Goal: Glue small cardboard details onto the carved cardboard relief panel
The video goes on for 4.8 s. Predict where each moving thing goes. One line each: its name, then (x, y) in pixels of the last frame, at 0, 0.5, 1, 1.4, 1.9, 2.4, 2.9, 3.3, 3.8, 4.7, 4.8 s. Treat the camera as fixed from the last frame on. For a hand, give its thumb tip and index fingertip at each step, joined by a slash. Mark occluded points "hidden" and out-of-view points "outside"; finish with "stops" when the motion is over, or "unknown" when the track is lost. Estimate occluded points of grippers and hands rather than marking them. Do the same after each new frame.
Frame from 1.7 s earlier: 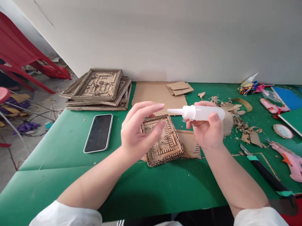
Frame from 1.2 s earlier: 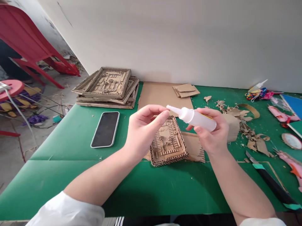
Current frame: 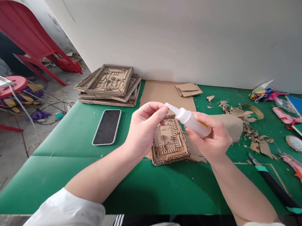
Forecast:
white glue bottle: (191, 121) (191, 121) (189, 121) (190, 121) (191, 118) (192, 115) (194, 117) (194, 117) (195, 120) (196, 118) (198, 117)
right hand: (185, 128)/(197, 116) (186, 128)/(197, 116) (185, 128)/(194, 120) (185, 128)/(194, 115) (188, 125)/(192, 113) (195, 119)/(191, 111) (204, 113)/(192, 115) (202, 115)/(193, 113) (197, 120)/(193, 116) (206, 111)/(193, 117) (208, 110)/(194, 117)

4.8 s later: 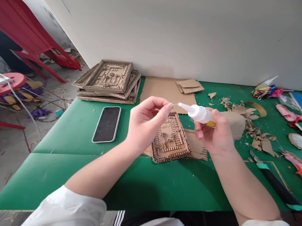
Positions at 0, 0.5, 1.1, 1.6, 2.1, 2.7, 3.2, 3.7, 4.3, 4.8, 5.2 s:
white glue bottle: (200, 114) (197, 115) (200, 117) (203, 117) (208, 116) (207, 118) (207, 119) (209, 118) (207, 117) stops
tiny cardboard strip: (174, 104) (174, 106) (175, 110) (174, 110) (174, 105) (176, 110) (174, 111) (176, 111) (178, 113) (175, 113) (166, 103)
left hand: (172, 104)/(170, 109) (175, 108)/(174, 107) (172, 111)/(174, 115) (170, 112)/(171, 116) (169, 108)/(173, 109) (171, 110)/(173, 112) (170, 111)/(171, 115) (171, 111)/(172, 113) (176, 113)/(177, 114) (170, 114)/(171, 118) (164, 103)/(164, 107)
right hand: (211, 107)/(196, 114) (207, 108)/(194, 114) (208, 110)/(198, 114) (210, 112)/(202, 114) (214, 112)/(207, 112) (213, 115)/(205, 114) (210, 117)/(203, 115) (220, 115)/(207, 113) (216, 115)/(204, 112) (214, 116)/(206, 112) (212, 118)/(208, 109)

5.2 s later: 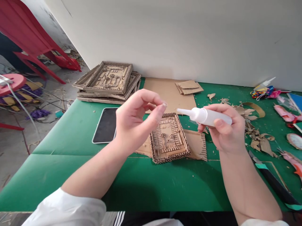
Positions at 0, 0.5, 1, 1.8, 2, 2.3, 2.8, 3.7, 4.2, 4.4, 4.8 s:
white glue bottle: (206, 117) (202, 113) (194, 114) (193, 114) (194, 113) (196, 113) (196, 113) (193, 115) (191, 115) (190, 115) (195, 113)
tiny cardboard strip: (166, 105) (170, 103) (171, 105) (173, 108) (172, 106) (171, 104) (180, 113) (175, 111) (179, 114) stops
left hand: (164, 104)/(164, 108) (169, 103)/(167, 105) (181, 116)/(179, 112) (173, 109)/(171, 112) (171, 107)/(169, 111) (169, 105)/(167, 108) (178, 115)/(178, 116) (172, 112)/(173, 115) (175, 116)/(177, 117) stops
right hand: (210, 119)/(207, 110) (197, 124)/(208, 113) (193, 123)/(199, 110) (191, 122)/(198, 110) (195, 119)/(197, 109) (206, 111)/(199, 110) (205, 105)/(192, 113) (202, 107)/(190, 113) (200, 108)/(190, 114) (199, 108)/(189, 114) (204, 105)/(191, 113)

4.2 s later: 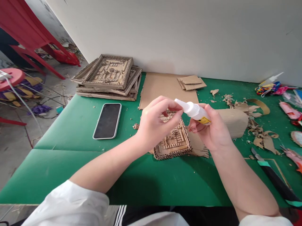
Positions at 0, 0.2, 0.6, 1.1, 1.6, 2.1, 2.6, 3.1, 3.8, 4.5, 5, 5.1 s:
white glue bottle: (195, 111) (194, 111) (199, 108) (198, 110) (197, 112) (200, 110) (201, 111) (206, 114) stops
tiny cardboard strip: (183, 110) (182, 110) (183, 111) (176, 100) (174, 100) (171, 98) (176, 101) (176, 106) (177, 110) (179, 110) stops
left hand: (178, 112)/(180, 113) (177, 112)/(179, 114) (178, 112)/(179, 114) (173, 104)/(174, 102) (173, 102)/(172, 104) (169, 100)/(169, 102) (172, 102)/(173, 105) (170, 108)/(172, 111) (170, 114)/(172, 117) (171, 113)/(174, 116) (173, 114)/(175, 114) (174, 113)/(175, 115)
right hand: (205, 103)/(193, 109) (204, 103)/(192, 110) (210, 100)/(195, 109) (209, 101)/(196, 107) (209, 106)/(200, 108) (212, 105)/(204, 107) (212, 106)/(205, 108) (214, 108)/(208, 109) (215, 108)/(207, 111) (218, 108)/(210, 109) stops

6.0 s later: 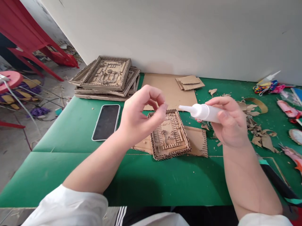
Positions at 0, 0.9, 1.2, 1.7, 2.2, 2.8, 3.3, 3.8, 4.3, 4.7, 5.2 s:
white glue bottle: (205, 113) (197, 105) (189, 110) (194, 111) stops
tiny cardboard strip: (168, 105) (179, 112) (181, 113) (185, 116) (190, 122) (198, 121) (195, 119) (197, 124) (191, 126) (193, 130) (191, 127)
left hand: (163, 105)/(163, 107) (176, 112)/(174, 115) (180, 113)/(179, 116) (185, 116)/(185, 119) (192, 124)/(191, 125) (191, 123)/(192, 124) (189, 125)/(196, 122) (187, 123)/(198, 118) (194, 128)/(202, 121) (197, 131)/(198, 121) (194, 130)/(198, 120)
right hand: (217, 111)/(205, 105) (191, 109)/(196, 96) (186, 114)/(187, 105) (193, 117)/(203, 92) (194, 124)/(192, 123) (202, 119)/(203, 124) (200, 119)/(198, 121) (203, 123)/(200, 128) (198, 128)/(193, 132) (201, 129)/(198, 135) (200, 128)/(195, 133)

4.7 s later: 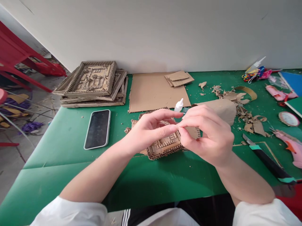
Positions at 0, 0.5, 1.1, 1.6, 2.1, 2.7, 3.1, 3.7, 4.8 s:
tiny cardboard strip: (176, 126) (174, 124) (175, 127) (173, 138) (172, 144) (174, 136) (173, 133) (174, 134) (173, 123)
left hand: (180, 127)/(183, 117) (177, 126)/(182, 116) (180, 128)/(181, 117) (176, 142)/(172, 134) (175, 152)/(165, 146) (175, 137)/(173, 134) (176, 133)/(172, 133) (179, 134)/(170, 135) (174, 121)/(167, 127)
right hand: (183, 124)/(180, 132) (181, 124)/(176, 130) (180, 126)/(177, 133) (183, 136)/(183, 146) (193, 145)/(188, 148) (193, 137)/(188, 133) (189, 134)/(184, 128) (187, 133)/(185, 131) (192, 119)/(192, 115)

